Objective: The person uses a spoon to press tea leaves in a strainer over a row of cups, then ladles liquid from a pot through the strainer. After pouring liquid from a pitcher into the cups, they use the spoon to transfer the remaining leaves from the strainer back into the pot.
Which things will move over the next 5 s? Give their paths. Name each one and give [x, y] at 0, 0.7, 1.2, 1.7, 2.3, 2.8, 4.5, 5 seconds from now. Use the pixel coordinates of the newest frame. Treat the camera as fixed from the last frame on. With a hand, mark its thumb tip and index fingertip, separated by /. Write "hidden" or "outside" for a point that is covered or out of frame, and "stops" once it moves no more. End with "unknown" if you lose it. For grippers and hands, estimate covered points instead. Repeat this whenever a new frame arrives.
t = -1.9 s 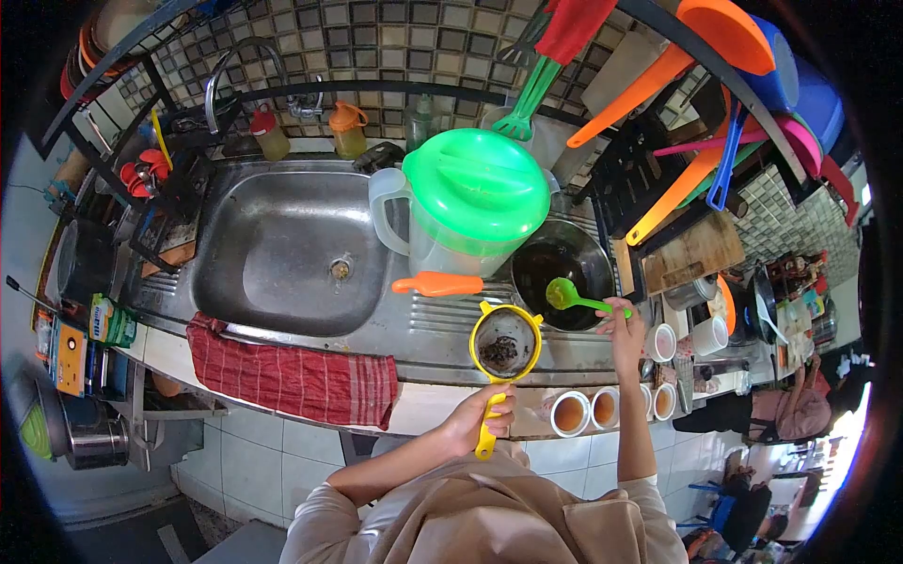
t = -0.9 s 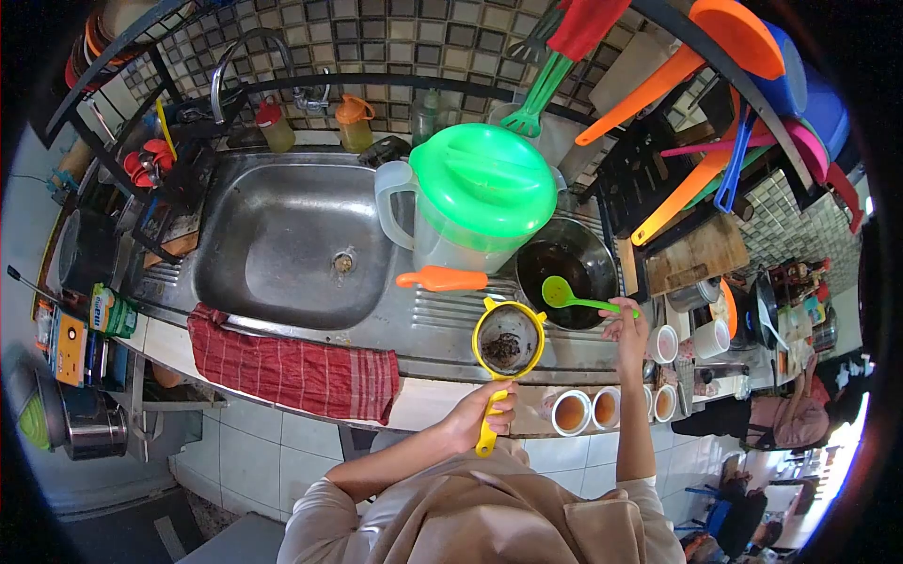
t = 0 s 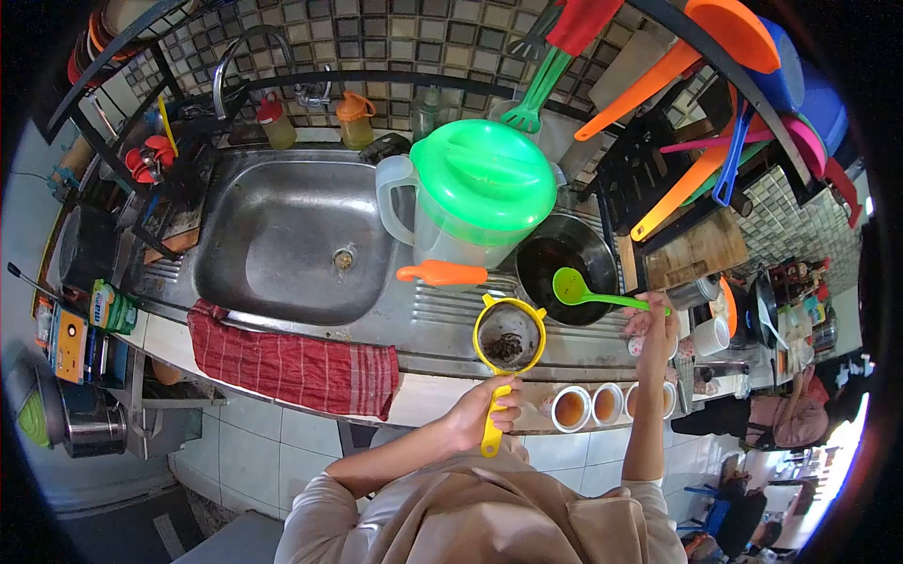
green plastic ladle: [594, 296] [549, 333] [546, 329] [567, 308] [582, 302] [585, 304] [529, 355] [531, 339]
yellow tea strainer: [506, 352] [508, 353] [507, 353] [507, 353] [525, 348] hidden [531, 347] [530, 349]
left hand: [513, 378]/[512, 389] [513, 378]/[515, 389] [514, 377]/[513, 389] [513, 378]/[513, 389] [530, 376]/[531, 390] unknown
right hand: [658, 297]/[641, 297] [612, 325]/[593, 333] [605, 338]/[588, 341] [628, 321]/[609, 322] [628, 314]/[615, 311] [625, 317]/[613, 313] [569, 365]/[562, 363] [586, 324]/[572, 335]

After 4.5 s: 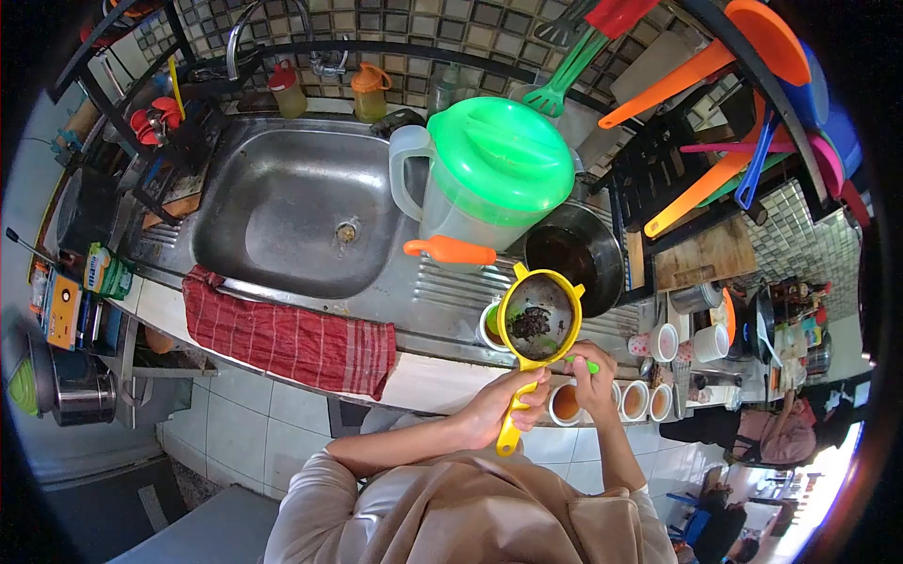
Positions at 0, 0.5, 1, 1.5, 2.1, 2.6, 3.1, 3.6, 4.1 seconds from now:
green plastic ladle: [533, 343] [536, 327] [540, 325] [573, 322] [596, 296] [602, 283] [598, 292] [583, 283] [583, 283]
yellow tea strainer: [538, 334] [537, 336] [540, 333] [526, 326] [508, 336] [509, 336] [510, 336] [521, 342] [571, 287]
left hand: [541, 370]/[539, 387] [539, 371]/[541, 388] [545, 368]/[542, 383] [534, 363]/[534, 378] [516, 370]/[515, 384] [514, 369]/[514, 381] [515, 369]/[513, 383] [524, 377]/[525, 390] [571, 331]/[579, 331]
right hand: [573, 356]/[565, 354] [593, 316]/[578, 326] [607, 307]/[589, 318] [625, 304]/[604, 314] [660, 297]/[642, 300] [638, 304]/[626, 301] [621, 308]/[618, 302] [615, 335]/[615, 324] [606, 387]/[609, 373]

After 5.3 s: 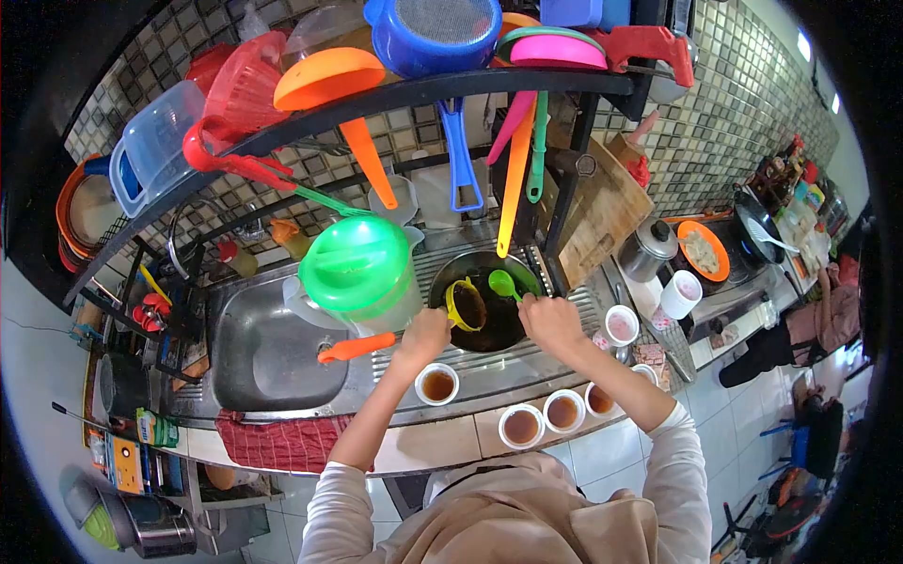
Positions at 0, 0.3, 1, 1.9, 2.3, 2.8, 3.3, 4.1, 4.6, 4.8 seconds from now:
green plastic ladle: [512, 293] [522, 301] [497, 310] [498, 316] [511, 323] [518, 301] [503, 312] [499, 325] [499, 321] [501, 317]
yellow tea strainer: [463, 309] [468, 307] [471, 316] [473, 314] [482, 303] [474, 302] [475, 318] stops
right hand: [522, 306]/[534, 312] [535, 308]/[546, 314] [516, 317]/[528, 322] [522, 320]/[533, 326] [533, 333]/[545, 336] [543, 322]/[555, 325] [521, 334]/[534, 335] [516, 336]/[527, 336] [517, 331]/[530, 333] [521, 329]/[533, 333]

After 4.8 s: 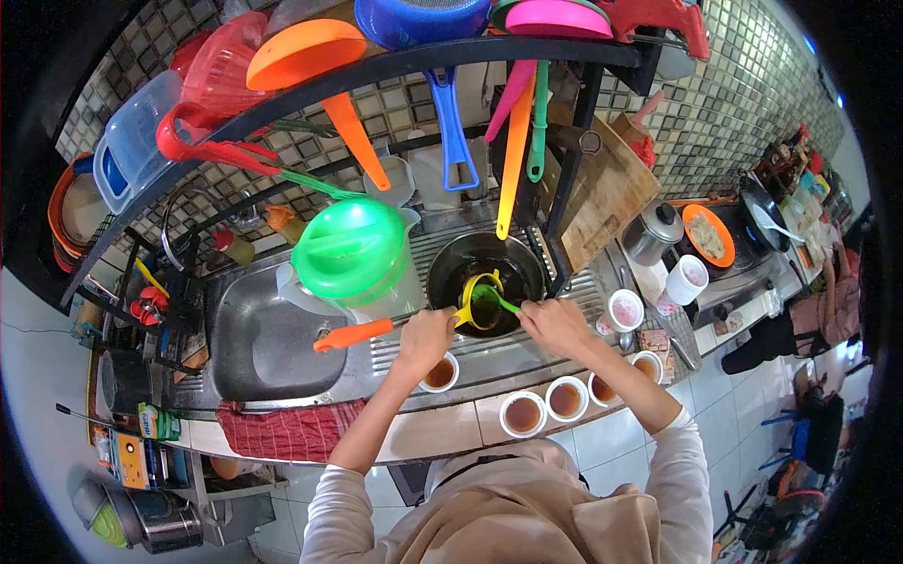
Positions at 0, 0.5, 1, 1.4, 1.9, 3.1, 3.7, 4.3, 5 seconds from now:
green plastic ladle: [501, 302] [518, 304] [507, 286] [496, 305] [502, 298] [502, 290] [517, 297] [514, 315] [514, 315]
left hand: [454, 321]/[454, 310] [446, 324]/[458, 304] [448, 323]/[453, 306] [447, 321]/[451, 305] [447, 318]/[455, 303] [446, 320]/[452, 306] [443, 325]/[452, 307] [432, 358]/[401, 337] [457, 386]/[411, 365]
right hand: [523, 314]/[535, 317] [537, 321]/[550, 322] [533, 317]/[545, 318] [523, 325]/[535, 323] [528, 314]/[539, 316] [530, 317]/[543, 317] [541, 311]/[551, 312] [578, 348]/[581, 334] [694, 365]/[692, 360]

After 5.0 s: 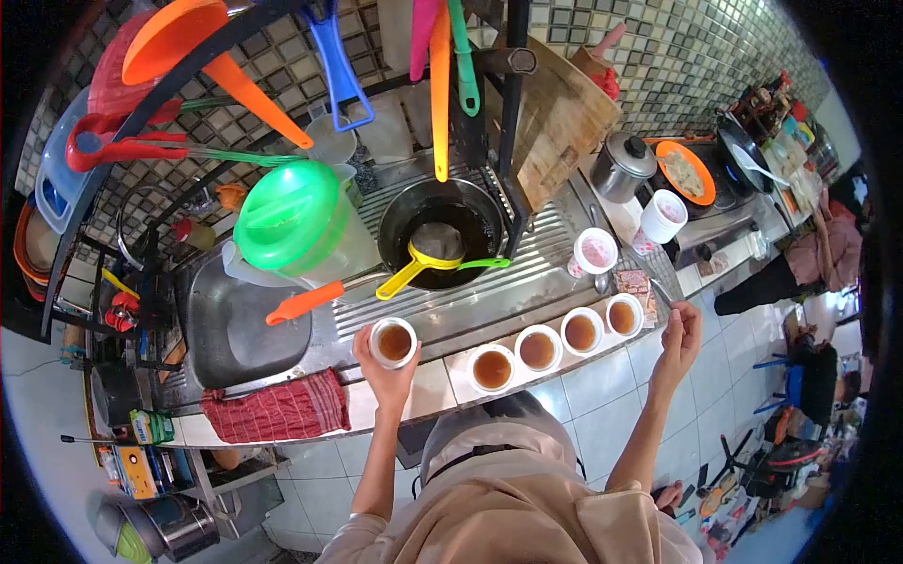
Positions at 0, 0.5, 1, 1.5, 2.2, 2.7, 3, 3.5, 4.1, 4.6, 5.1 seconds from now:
white plastic cup of tea: [394, 343] [417, 376] [441, 384] stops
empty white patterned plastic cup: [595, 251] [595, 251] [595, 251] [595, 251] [590, 251] [589, 252] [590, 252] [593, 239] [556, 271] [387, 410] [362, 405]
left hand: [419, 346]/[367, 328] [442, 385]/[394, 356] [464, 397]/[427, 364] [465, 400]/[431, 365] [393, 395]/[371, 373] [390, 389]/[370, 372] [389, 390]/[372, 374] [389, 389]/[372, 373] [408, 391]/[389, 376] [422, 417]/[363, 404] [386, 406]/[345, 395]
right hand: [677, 310]/[674, 305] [654, 317]/[660, 307] [651, 320]/[659, 309] [633, 303]/[638, 290] [591, 273]/[592, 261] [591, 274]/[588, 260] [591, 274]/[589, 259] [599, 266]/[592, 251] [574, 305]/[565, 291] [439, 458]/[401, 451] [440, 476]/[416, 475]

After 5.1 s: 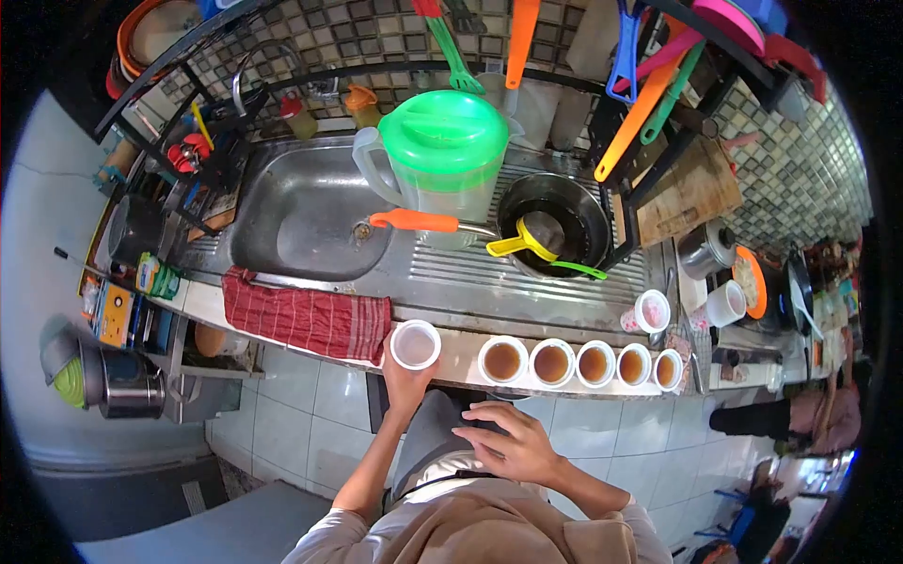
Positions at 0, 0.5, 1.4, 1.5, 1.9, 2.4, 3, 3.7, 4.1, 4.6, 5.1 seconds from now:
left hand: [438, 357]/[403, 328] [353, 403]/[340, 335] [353, 397]/[391, 390] [351, 398]/[389, 393] [340, 414]/[360, 405] [338, 416]/[337, 413] [351, 444]/[341, 409] [365, 450]/[385, 434] [401, 419]/[432, 377] [465, 287]/[473, 253] [503, 258]/[510, 245]
right hand: [479, 441]/[462, 430] [360, 428]/[376, 382] [306, 411]/[307, 399] [301, 425]/[310, 392] [317, 428]/[315, 389] [323, 411]/[322, 390] [335, 412]/[347, 384] [348, 372]/[326, 360] unknown

